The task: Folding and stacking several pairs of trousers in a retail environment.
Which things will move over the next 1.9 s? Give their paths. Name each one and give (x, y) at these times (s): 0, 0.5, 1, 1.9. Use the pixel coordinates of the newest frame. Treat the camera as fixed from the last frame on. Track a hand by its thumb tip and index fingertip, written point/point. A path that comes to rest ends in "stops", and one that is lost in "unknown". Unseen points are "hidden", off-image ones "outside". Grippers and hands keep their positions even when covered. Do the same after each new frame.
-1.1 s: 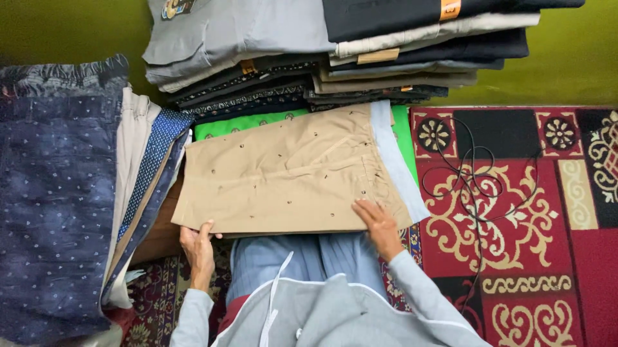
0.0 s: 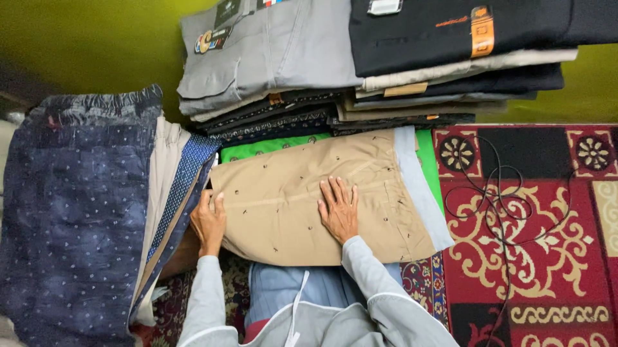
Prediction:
left hand: (220, 196)/(214, 194) (308, 197)/(313, 184) (284, 155)/(281, 150) (315, 183)/(310, 162)
right hand: (319, 200)/(320, 182) (319, 198)/(317, 180) (318, 198)/(316, 179) (352, 161)/(361, 145)

